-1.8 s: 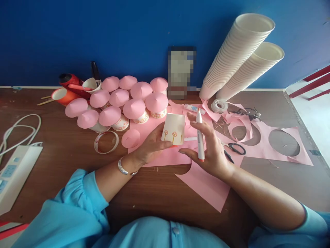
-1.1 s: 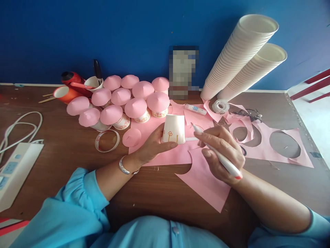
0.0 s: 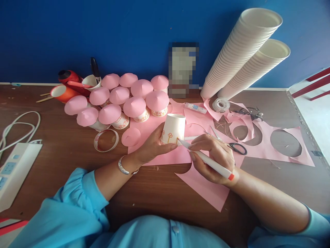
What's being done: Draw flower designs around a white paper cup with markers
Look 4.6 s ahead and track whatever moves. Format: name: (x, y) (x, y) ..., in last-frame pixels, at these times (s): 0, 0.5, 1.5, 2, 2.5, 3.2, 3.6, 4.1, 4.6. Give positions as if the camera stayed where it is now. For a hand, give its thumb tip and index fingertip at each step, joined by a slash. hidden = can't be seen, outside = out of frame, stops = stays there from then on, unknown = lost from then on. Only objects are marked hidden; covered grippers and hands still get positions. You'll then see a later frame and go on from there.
white marker with red end: (206, 159) (206, 159) (206, 158) (207, 157) (206, 158) (206, 136) (196, 135) (211, 159) (209, 158)
left hand: (179, 146)/(180, 125) (181, 146)/(180, 127) (180, 146)/(181, 126) (180, 143)/(180, 125) (178, 144)/(179, 125) (176, 142)/(178, 123) (182, 152)/(182, 125) (178, 145)/(179, 127) (179, 145)/(180, 125)
right hand: (193, 151)/(191, 153) (192, 151)/(189, 152) (193, 149)/(190, 151) (194, 147)/(191, 149) (193, 148)/(191, 151) (183, 147)/(191, 125) (179, 146)/(183, 125) (197, 152)/(190, 148) (195, 151)/(190, 150)

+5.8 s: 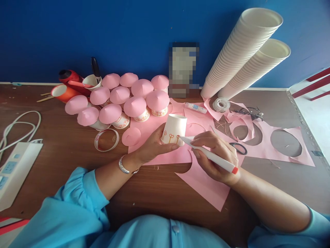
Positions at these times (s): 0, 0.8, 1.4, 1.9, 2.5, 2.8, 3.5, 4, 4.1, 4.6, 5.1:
right hand: (194, 148)/(191, 146) (196, 148)/(191, 146) (195, 147)/(191, 146) (195, 148)/(191, 147) (193, 150)/(190, 148) (201, 153)/(194, 141) (196, 151)/(192, 146) (195, 151)/(192, 149) (196, 151)/(192, 149) (195, 150)/(191, 150) (193, 150)/(190, 149)

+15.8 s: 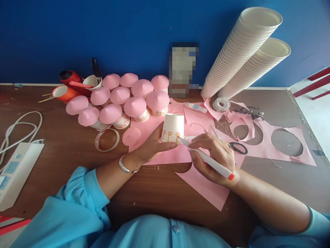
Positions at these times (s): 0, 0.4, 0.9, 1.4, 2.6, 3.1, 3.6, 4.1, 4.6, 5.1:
left hand: (178, 144)/(179, 124) (178, 145)/(179, 125) (175, 138)/(179, 125) (179, 144)/(179, 124) stops

